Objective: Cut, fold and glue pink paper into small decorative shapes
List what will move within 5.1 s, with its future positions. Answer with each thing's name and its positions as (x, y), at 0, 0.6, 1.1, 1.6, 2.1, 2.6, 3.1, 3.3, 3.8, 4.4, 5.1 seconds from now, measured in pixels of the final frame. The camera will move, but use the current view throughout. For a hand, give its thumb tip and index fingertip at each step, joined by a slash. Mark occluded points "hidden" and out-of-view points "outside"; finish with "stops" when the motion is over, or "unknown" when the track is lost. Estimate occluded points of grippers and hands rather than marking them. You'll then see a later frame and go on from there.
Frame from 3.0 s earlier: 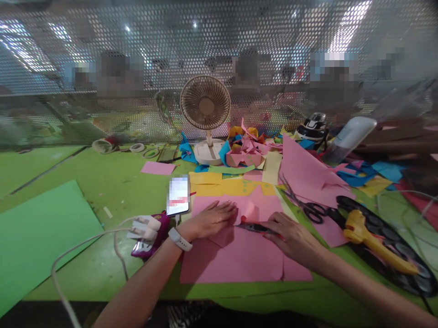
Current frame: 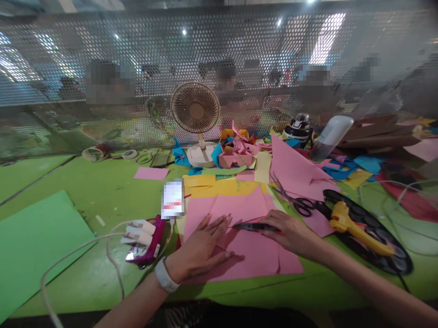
orange utility knife: (271, 229) (291, 212) (272, 205) (265, 202) (264, 184) (250, 179) (211, 187) (240, 183) (305, 230) (314, 257) (298, 240)
small folded pink paper: (234, 217) (237, 218) (238, 221) (243, 221) (245, 221) (248, 224) (247, 222) (248, 220) (243, 223) (249, 222) (250, 221)
left hand: (233, 256)/(236, 219) (228, 239)/(230, 214) (235, 227)/(237, 218) (244, 241)/(244, 219) (246, 241)/(245, 219) (248, 239)/(248, 219) (260, 240)/(247, 213) (260, 238)/(250, 212) (247, 230)/(251, 223) (259, 237)/(260, 210) (259, 239)/(258, 211)
right hand: (265, 231)/(257, 225) (285, 220)/(278, 207) (267, 211)/(268, 201) (262, 211)/(263, 191) (254, 192)/(258, 187) (244, 191)/(243, 184) (210, 197)/(200, 188) (233, 190)/(227, 179) (299, 240)/(300, 236) (310, 264)/(300, 254) (296, 244)/(284, 229)

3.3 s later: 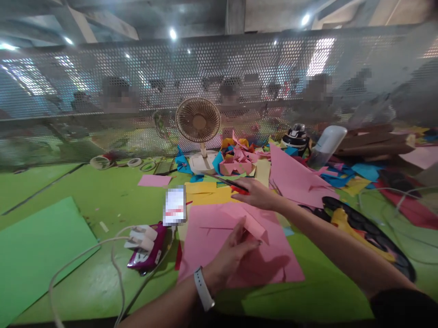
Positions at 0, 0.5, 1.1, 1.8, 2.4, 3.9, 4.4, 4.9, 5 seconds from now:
orange utility knife: (240, 189) (304, 236) (314, 263) (298, 246) (298, 245) (299, 233) stops
left hand: (259, 243)/(250, 218) (247, 235)/(252, 228) (259, 243)/(260, 216) (259, 246)/(258, 217) (260, 246)/(259, 217) (257, 252)/(255, 217) (255, 253)/(252, 213) (258, 256)/(254, 215) (257, 256)/(253, 214)
right hand: (233, 195)/(227, 185) (299, 246)/(300, 242) (311, 271)/(300, 261) (296, 251)/(284, 236) (301, 253)/(289, 237) (255, 240)/(266, 230) (254, 232)/(258, 227) (255, 232)/(259, 232) (255, 234)/(258, 232)

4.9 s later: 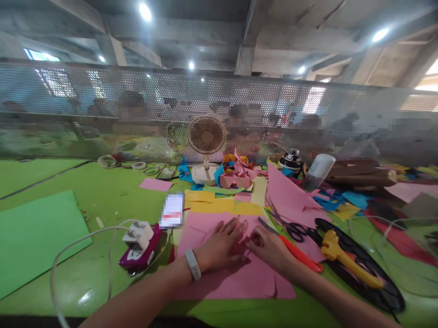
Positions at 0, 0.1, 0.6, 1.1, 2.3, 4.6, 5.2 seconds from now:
small folded pink paper: (244, 232) (245, 232) (227, 232) (227, 224) (235, 218) hidden hidden
pink paper offcut: hidden hidden (255, 214) (274, 205) stops
left hand: (251, 265)/(250, 224) (251, 265)/(250, 224) (243, 244)/(238, 213) (234, 237)/(222, 209) (235, 216)/(241, 226) (403, 238)/(402, 202) (306, 250)/(310, 222)
right hand: (250, 243)/(254, 244) (250, 246)/(253, 245) (270, 214)/(272, 221) (271, 214)/(271, 209) (255, 248)/(243, 239) unknown

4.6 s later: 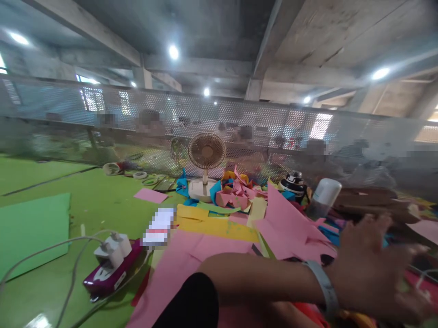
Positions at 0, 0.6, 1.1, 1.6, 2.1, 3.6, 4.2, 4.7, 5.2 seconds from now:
small folded pink paper: hidden hidden (228, 259) (229, 257) (230, 255) (232, 251) stops
left hand: (436, 299)/(425, 245) (303, 297)/(309, 258) (223, 289)/(235, 279) (218, 270)/(220, 271) (222, 257)/(220, 262) (232, 319)/(236, 266) stops

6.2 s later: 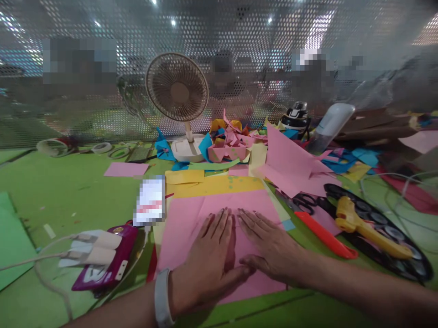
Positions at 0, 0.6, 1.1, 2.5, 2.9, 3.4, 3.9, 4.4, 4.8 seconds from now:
small folded pink paper: (236, 208) (236, 207) (236, 207) (236, 210) (236, 210) (237, 211) (243, 213) (242, 214) (239, 216)
left hand: (249, 271)/(239, 219) (256, 304)/(248, 233) (256, 308)/(243, 229) (252, 285)/(237, 223) (252, 285)/(238, 224) (250, 282)/(238, 223) (252, 235)/(237, 224) (249, 232)/(227, 242) (233, 231)/(205, 242)
right hand: (245, 261)/(238, 220) (243, 261)/(237, 221) (243, 262)/(237, 222) (255, 222)/(266, 230) (241, 229)/(260, 232) (272, 227)/(296, 231) (246, 231)/(261, 233) stops

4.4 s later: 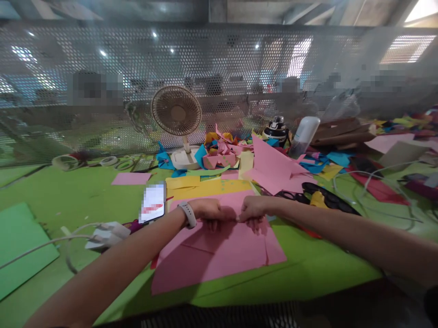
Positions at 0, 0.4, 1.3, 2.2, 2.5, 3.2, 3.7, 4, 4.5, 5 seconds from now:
left hand: (236, 222)/(219, 231) (223, 222)/(200, 233) (219, 204)/(217, 201) (221, 218)/(223, 217) (223, 218)/(225, 216) (219, 213)/(228, 210) (242, 244)/(235, 210) stops
right hand: (235, 224)/(248, 225) (233, 224)/(248, 226) (233, 225)/(248, 227) (244, 218)/(243, 219) (246, 217)/(243, 219) (241, 210)/(243, 213) (239, 210)/(243, 214) (239, 210)/(243, 215) (243, 209)/(248, 213) (255, 200)/(258, 206)

